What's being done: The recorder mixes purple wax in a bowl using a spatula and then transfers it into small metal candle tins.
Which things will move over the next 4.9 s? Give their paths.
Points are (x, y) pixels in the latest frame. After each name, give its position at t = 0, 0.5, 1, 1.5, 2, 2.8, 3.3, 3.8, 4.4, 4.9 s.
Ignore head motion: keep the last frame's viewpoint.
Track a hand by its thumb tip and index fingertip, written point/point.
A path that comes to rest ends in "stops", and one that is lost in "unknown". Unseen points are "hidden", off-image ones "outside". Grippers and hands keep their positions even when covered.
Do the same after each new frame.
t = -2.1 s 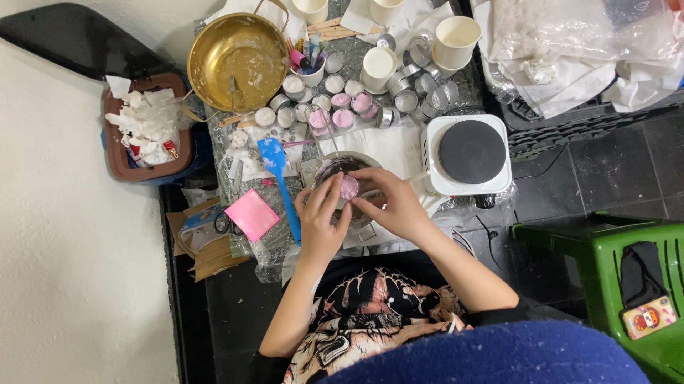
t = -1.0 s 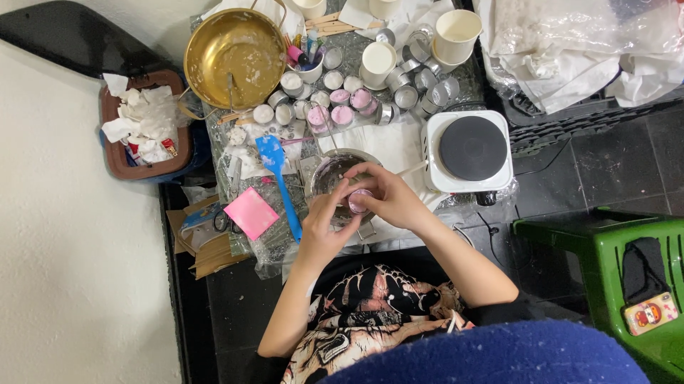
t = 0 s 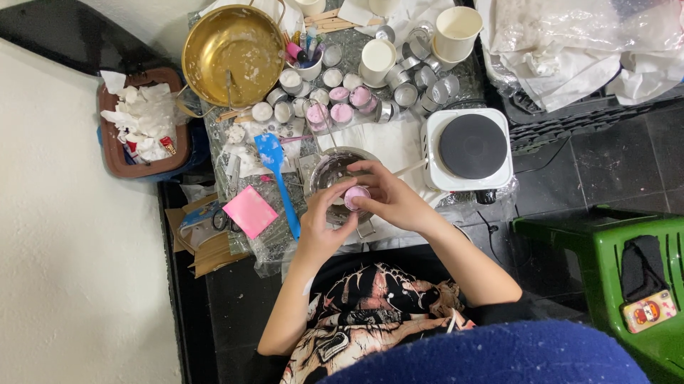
small metal tin of pink-purple wax: (356, 197) (359, 199) (358, 204) (329, 176) (342, 182) (355, 193) (367, 192) (333, 185) (348, 190) (342, 191)
long white plastic spoon: (402, 172) (402, 172) (402, 172) (381, 176) (383, 182) (393, 194) (399, 201) (405, 206) (400, 194) (403, 187)
steel melting bowl with wire handle: (344, 185) (344, 185) (344, 185) (344, 185) (355, 190) (364, 194) (372, 194) (349, 188) stops
left hand: (357, 213)/(345, 182) (360, 217)/(345, 181) (362, 215)/(344, 189) (338, 190)/(309, 163) (350, 194)/(323, 167) (363, 207)/(336, 176) (375, 209)/(350, 175) (344, 198)/(317, 170) (354, 201)/(332, 175) (350, 201)/(325, 178)
right hand: (355, 202)/(349, 168) (354, 199)/(349, 172) (355, 210)/(353, 173) (360, 190)/(357, 176) (386, 181)/(377, 164) (402, 202)/(395, 188) (396, 213)/(386, 206) (387, 206)/(381, 197) (390, 194)/(376, 179) (382, 184)/(380, 171)

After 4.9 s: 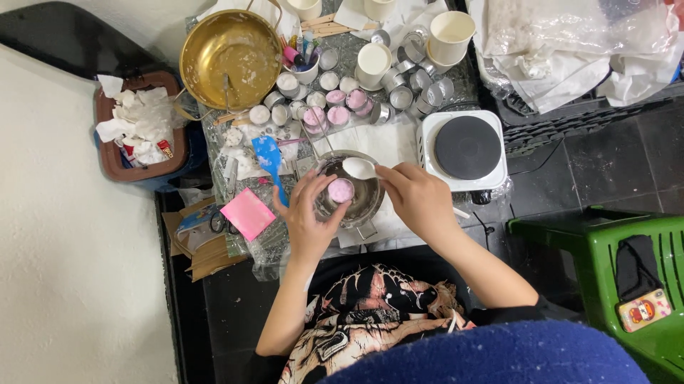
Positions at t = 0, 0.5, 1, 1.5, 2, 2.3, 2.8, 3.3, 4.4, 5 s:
small metal tin of pink-purple wax: (341, 191) (344, 194) (347, 202) (350, 204) (352, 205) (352, 205) (348, 205) (318, 191) (318, 120) (329, 100)
long white plastic spoon: (402, 187) (410, 191) (410, 191) (410, 191) (410, 191) (410, 191) (410, 191) (387, 193) (362, 196) (367, 164)
left hand: (349, 201)/(325, 178) (347, 210)/(324, 184) (351, 214)/(327, 189) (354, 213)/(331, 191) (357, 216)/(336, 194) (357, 215)/(337, 194) (352, 216)/(330, 193) (326, 203)/(297, 172) (327, 133)/(315, 100) (298, 169)/(284, 157)
right hand: (381, 183)/(379, 171) (342, 201)/(336, 173) (345, 206)/(336, 179) (351, 203)/(340, 176) (349, 203)/(340, 171) (352, 200)/(341, 169) (348, 209)/(344, 170) (363, 212)/(343, 197) (392, 197)/(384, 185) (396, 177)/(399, 168)

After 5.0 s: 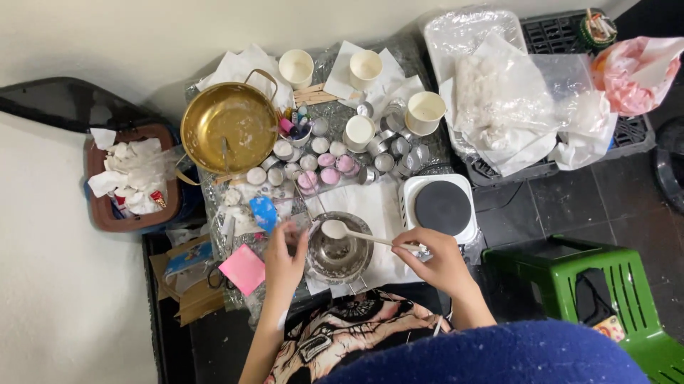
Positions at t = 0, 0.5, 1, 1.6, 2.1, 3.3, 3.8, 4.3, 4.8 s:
long white plastic spoon: (371, 238) (394, 248) (398, 251) (396, 256) (392, 256) (390, 251) (401, 252) (417, 251) (422, 251)
steel melting bowl with wire handle: (339, 246) (350, 247) (365, 237) (361, 247) (361, 243) (374, 239) (375, 246) stops
left hand: (307, 235)/(295, 224) (321, 241)/(315, 236) (341, 247)/(335, 243) (342, 246)/(336, 243) (338, 238)/(320, 242) (336, 233)/(326, 242) (358, 241)/(354, 226) (337, 238)/(330, 224) (341, 240)/(342, 232)
right hand: (396, 250)/(397, 242) (416, 254)/(417, 250) (418, 256)/(419, 252) (415, 259)/(416, 256) (409, 260)/(411, 256) (412, 265)/(410, 261) (425, 265)/(425, 262) (444, 270)/(444, 266) (450, 269)/(449, 266)

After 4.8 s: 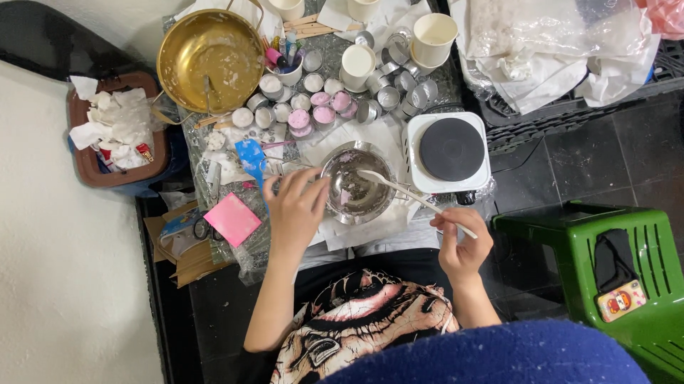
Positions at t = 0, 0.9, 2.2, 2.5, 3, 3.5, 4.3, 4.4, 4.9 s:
long white plastic spoon: (416, 197) (411, 199) (423, 199) (423, 204) (394, 199) (274, 151) (206, 104) stops
steel melting bowl with wire handle: (357, 181) (357, 181) (357, 181) (357, 181) (357, 181) (357, 181) (357, 181) (345, 196) (339, 188)
left hand: (327, 188)/(327, 180) (345, 215)/(347, 207) (346, 202)/(344, 199) (345, 202)/(341, 194) (343, 210)/(339, 204) (290, 212)/(279, 197) (296, 197)/(287, 177) (304, 201)/(284, 177) (311, 237)/(293, 225)
right hand: (446, 216)/(446, 212) (440, 214)/(440, 210) (457, 215)/(456, 211) (471, 211)/(463, 208) (432, 210)/(427, 208) (286, 155)/(296, 151) (353, 209)/(356, 201) (364, 211)/(362, 201) (392, 191)/(373, 167)

